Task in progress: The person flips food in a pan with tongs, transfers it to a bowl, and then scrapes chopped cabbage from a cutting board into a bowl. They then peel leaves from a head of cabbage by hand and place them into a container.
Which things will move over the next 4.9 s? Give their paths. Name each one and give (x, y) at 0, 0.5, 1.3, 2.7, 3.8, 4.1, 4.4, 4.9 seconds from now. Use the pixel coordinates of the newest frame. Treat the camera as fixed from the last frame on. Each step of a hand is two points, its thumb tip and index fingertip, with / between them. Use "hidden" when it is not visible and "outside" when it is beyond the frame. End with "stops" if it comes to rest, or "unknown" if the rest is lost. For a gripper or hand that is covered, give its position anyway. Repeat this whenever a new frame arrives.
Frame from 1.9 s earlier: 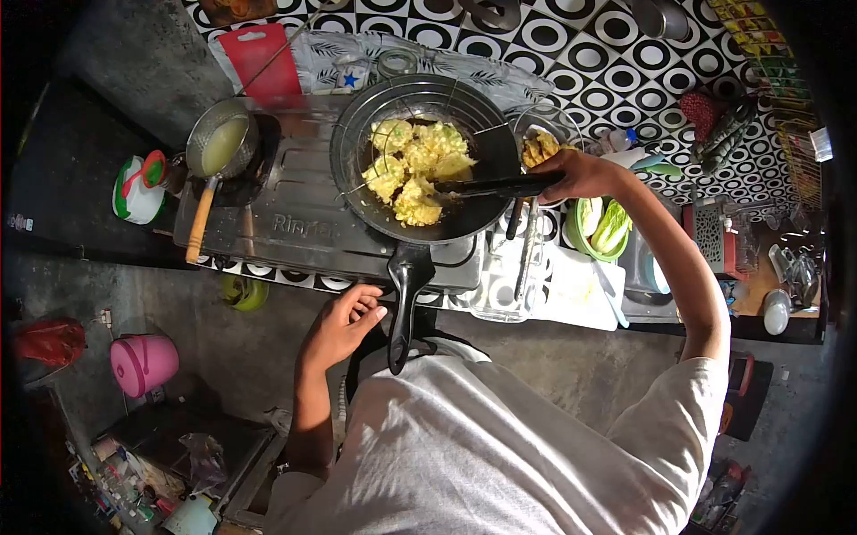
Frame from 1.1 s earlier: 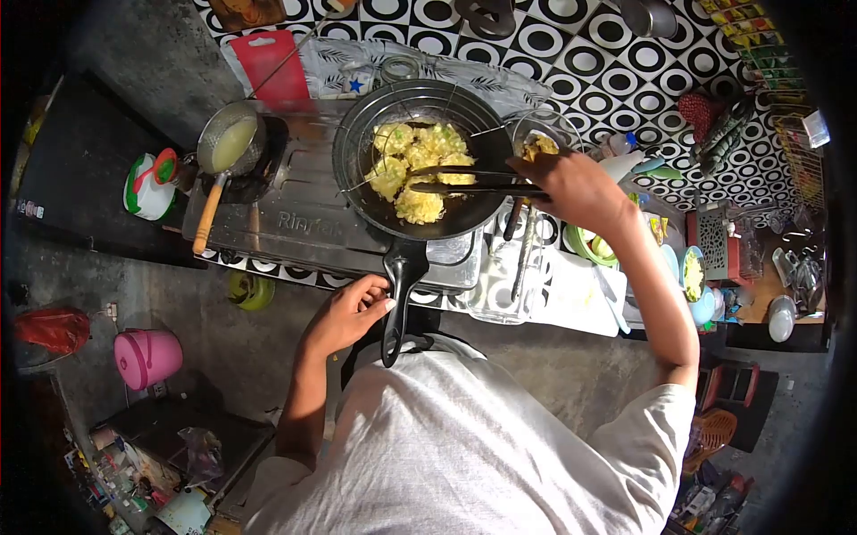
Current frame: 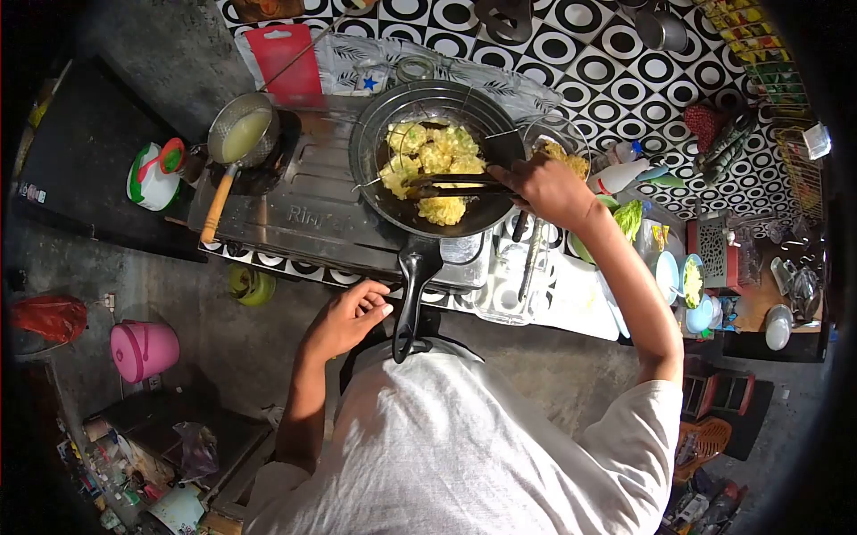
black tongs: (463, 185) (471, 198) (470, 147) (458, 147) (468, 198) (472, 192) (472, 185) (475, 156)
left hand: (390, 308)/(385, 294) (398, 308)/(394, 294) (398, 313)/(393, 296) (404, 312)/(397, 294) (415, 300)/(397, 273) stops
right hand: (518, 194)/(494, 168) (532, 220)/(509, 181) (516, 157)/(507, 130) (510, 151)/(496, 126) (519, 213)/(503, 183) (526, 211)/(509, 175) (541, 206)/(520, 163) (529, 174)/(511, 141)

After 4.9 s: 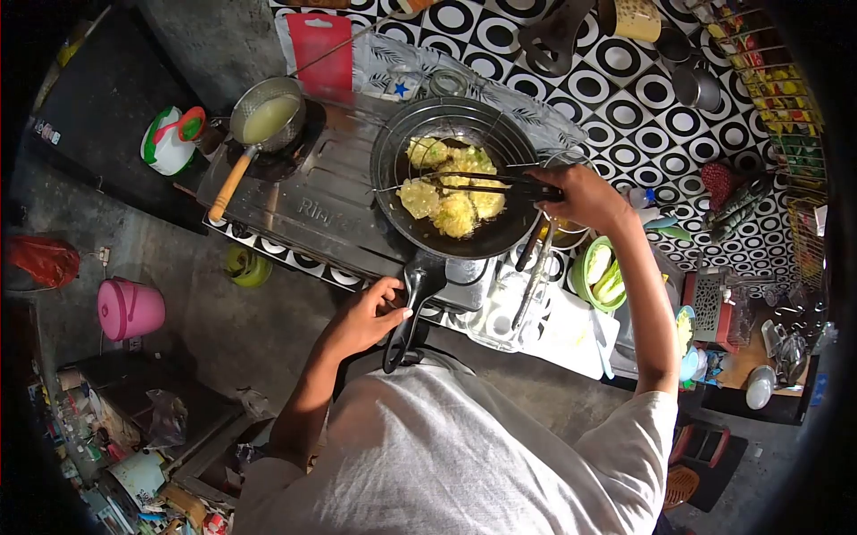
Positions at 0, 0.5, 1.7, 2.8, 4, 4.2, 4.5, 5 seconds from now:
black tongs: (495, 183) (495, 176) (488, 194) (500, 201) (525, 186) (524, 186) (527, 185) (518, 186)
right hand: (546, 209)/(533, 174) (529, 199)/(518, 160) (532, 220)/(519, 183) (541, 237)/(540, 194) (572, 234)/(572, 189) (575, 236)/(574, 190) (567, 230)/(572, 191) (554, 229)/(559, 195)

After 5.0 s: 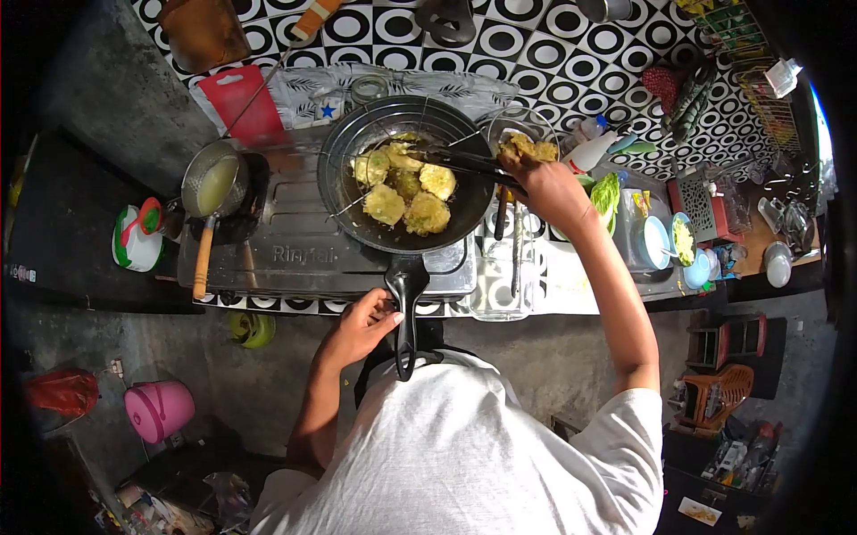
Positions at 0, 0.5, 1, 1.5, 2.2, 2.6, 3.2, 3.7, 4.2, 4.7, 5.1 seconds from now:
black tongs: (463, 160) (462, 159) (458, 167) (462, 167) (465, 199) (468, 192) (480, 180) (478, 173) (488, 171) (476, 167) (435, 170)
right hand: (513, 188)/(505, 154) (498, 192)/(496, 156) (482, 201)/(487, 163) (486, 205)/(494, 172) (498, 228)/(497, 212) (504, 212)/(506, 202) (518, 201)/(515, 185) (522, 195)/(515, 171) (530, 189)/(531, 166) (528, 187)/(524, 161) (489, 173)/(464, 145)

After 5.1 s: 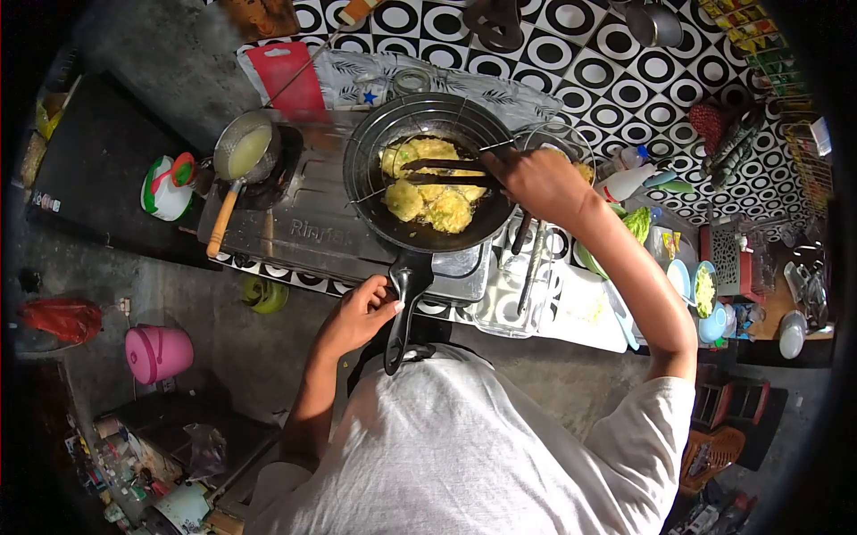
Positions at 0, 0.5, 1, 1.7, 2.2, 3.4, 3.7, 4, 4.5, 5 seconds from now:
black tongs: (458, 173) (461, 165) (459, 161) (469, 158) (468, 174) (463, 173) (464, 175) (470, 170) (467, 160) (472, 155)
left hand: (399, 306)/(391, 291) (409, 307)/(394, 292) (411, 307)/(396, 292) (414, 308)/(393, 294) stops
right hand: (512, 185)/(491, 152) (513, 163)/(488, 141) (506, 170)/(487, 142) (518, 175)/(503, 141) (515, 190)/(496, 148) (502, 193)/(499, 164) (505, 192)/(507, 177) (510, 183)/(516, 188) (496, 174)/(502, 165) (512, 177)/(515, 156)

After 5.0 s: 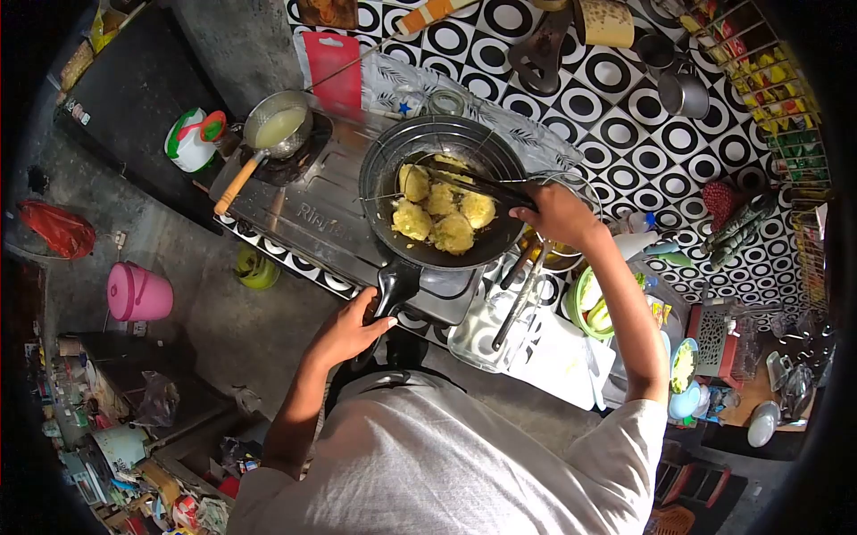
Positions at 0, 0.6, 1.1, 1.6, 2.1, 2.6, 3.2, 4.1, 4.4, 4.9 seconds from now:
black tongs: (485, 185) (480, 190) (477, 197) (476, 192) (470, 194) (470, 205) (493, 206) (511, 238) (480, 237) (486, 234)
left hand: (392, 318)/(380, 302) (394, 317)/(379, 300) (395, 315)/(382, 295) (395, 315)/(381, 293) (395, 315)/(380, 295) (395, 316)/(380, 297) (394, 317)/(380, 301) (382, 331)/(380, 308) (380, 332)/(380, 308) (373, 332)/(375, 306)
right hand: (517, 213)/(525, 195) (511, 217)/(527, 207) (519, 211)/(518, 197) (516, 215)/(508, 185) (527, 212)/(505, 182) (525, 231)/(500, 202) (537, 238)/(528, 199) (562, 259)/(540, 208) (536, 233)/(516, 215) (532, 231)/(518, 216)

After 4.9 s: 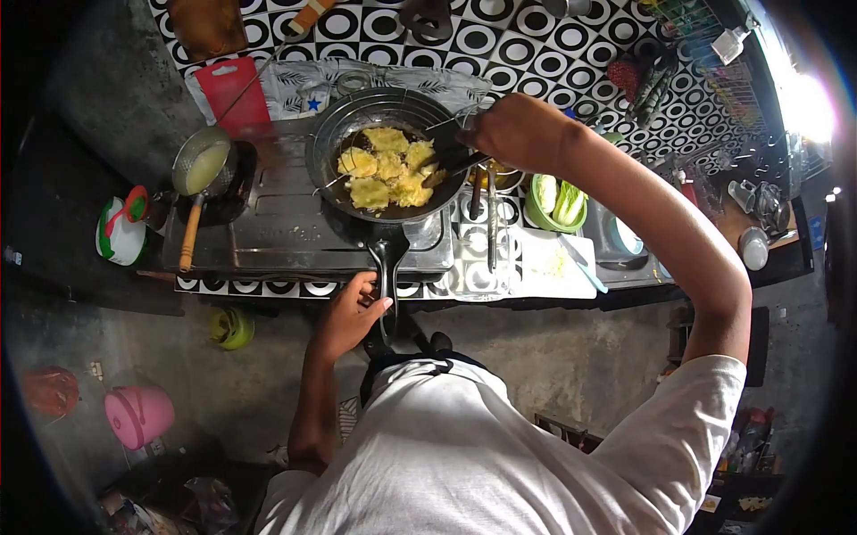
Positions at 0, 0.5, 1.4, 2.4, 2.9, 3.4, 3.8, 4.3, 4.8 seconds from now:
black tongs: (458, 154) (491, 136) (522, 170) (502, 176) (503, 176) (507, 181) stops
left hand: (387, 301)/(375, 279) (380, 295)/(363, 275) (509, 277)/(503, 262) (498, 267)/(488, 250) (496, 266)/(484, 252) (497, 271)/(484, 258) (530, 277)/(524, 263) (548, 296)/(544, 283) (528, 279)/(513, 267)
right hand: (491, 140)/(472, 135) (544, 144)/(521, 117) (524, 194)/(542, 181) (509, 203)/(520, 192) (514, 206)/(521, 190) (520, 211)/(525, 191) (560, 253)/(561, 229) (604, 290)/(609, 277) (592, 282)/(596, 261)

